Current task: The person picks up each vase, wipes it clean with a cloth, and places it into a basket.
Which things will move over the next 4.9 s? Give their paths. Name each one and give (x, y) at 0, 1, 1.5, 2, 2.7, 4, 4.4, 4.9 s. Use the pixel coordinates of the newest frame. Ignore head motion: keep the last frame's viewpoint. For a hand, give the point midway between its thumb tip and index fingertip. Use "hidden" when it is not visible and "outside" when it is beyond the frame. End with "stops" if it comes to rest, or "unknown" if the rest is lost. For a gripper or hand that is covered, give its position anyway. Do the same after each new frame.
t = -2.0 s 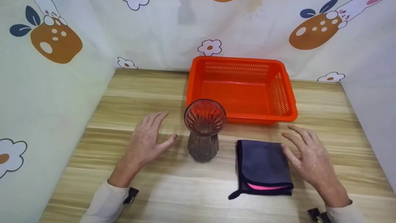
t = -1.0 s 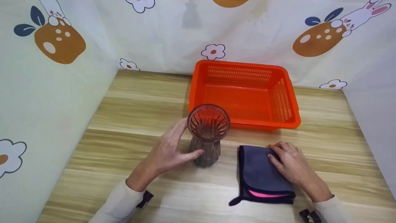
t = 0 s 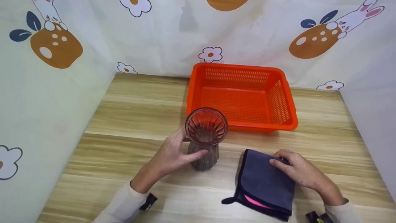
ribbed smoky glass vase: (205, 140) (210, 142) (212, 143) (216, 144) stops
dark gray folded cloth: (266, 183) (255, 154) (251, 154) (248, 155) (246, 157) (241, 162) stops
left hand: (201, 140) (206, 144) (209, 143) (214, 144) stops
right hand: (268, 163) (263, 149) (258, 150) (252, 145) (245, 145) (237, 150) (236, 151) (236, 153)

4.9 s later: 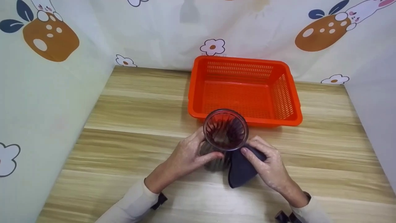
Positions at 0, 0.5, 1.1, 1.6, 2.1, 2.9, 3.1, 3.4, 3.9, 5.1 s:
dark gray folded cloth: (243, 160) (243, 161) (242, 162) (241, 163) (241, 164) (244, 168) (244, 169) (244, 170) (245, 170) (249, 157)
left hand: (217, 142) (217, 142) (217, 141) (217, 142) (217, 143) (217, 143) (217, 142) (216, 141) (210, 147) (215, 150)
right hand: (239, 150) (238, 151) (237, 153) (237, 154) (236, 156) (234, 159) (234, 159) (234, 159) (234, 159) (250, 147)

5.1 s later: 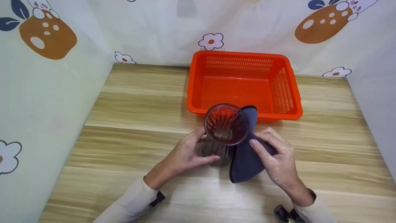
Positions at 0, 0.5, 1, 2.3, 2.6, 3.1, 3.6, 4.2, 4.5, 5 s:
dark gray folded cloth: (247, 152) (245, 153) (244, 153) (241, 158) (240, 159) (242, 163) (243, 164) (243, 165) stops
right hand: (248, 141) (243, 142) (241, 142) (239, 149) (238, 151) (237, 154) stops

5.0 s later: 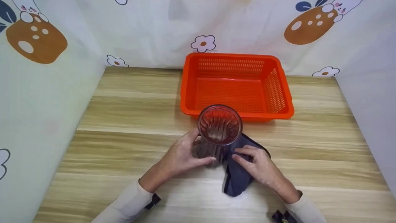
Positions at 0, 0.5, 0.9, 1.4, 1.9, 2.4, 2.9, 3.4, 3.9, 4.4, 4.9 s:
dark gray folded cloth: (239, 167) (239, 163) (240, 159) (237, 157) (237, 158) (237, 159) (237, 160) (238, 161) (237, 163) (239, 167) (241, 170)
right hand: (230, 156) (237, 154) (238, 150) (234, 148) (233, 148) (233, 148) (234, 150) (234, 150) (232, 154) (231, 157) (230, 159)

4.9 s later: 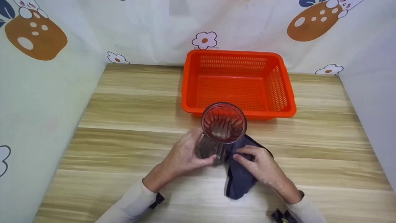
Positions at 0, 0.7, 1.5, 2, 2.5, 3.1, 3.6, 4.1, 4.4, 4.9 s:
dark gray folded cloth: (241, 168) (242, 168) (240, 155) (239, 154) (238, 156) (237, 157) (238, 159) (239, 162) (240, 164) (241, 166)
right hand: (231, 157) (232, 157) (240, 145) (237, 145) (236, 147) (235, 149) (235, 150) (234, 153) stops

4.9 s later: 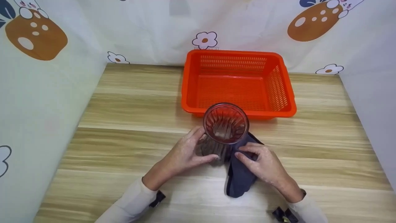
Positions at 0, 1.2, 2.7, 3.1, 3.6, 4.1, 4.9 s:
dark gray folded cloth: (242, 166) (242, 166) (240, 158) (239, 158) (239, 160) (240, 161) (243, 165)
right hand: (233, 155) (232, 156) (238, 147) (237, 147) (236, 149) (236, 152) (234, 155)

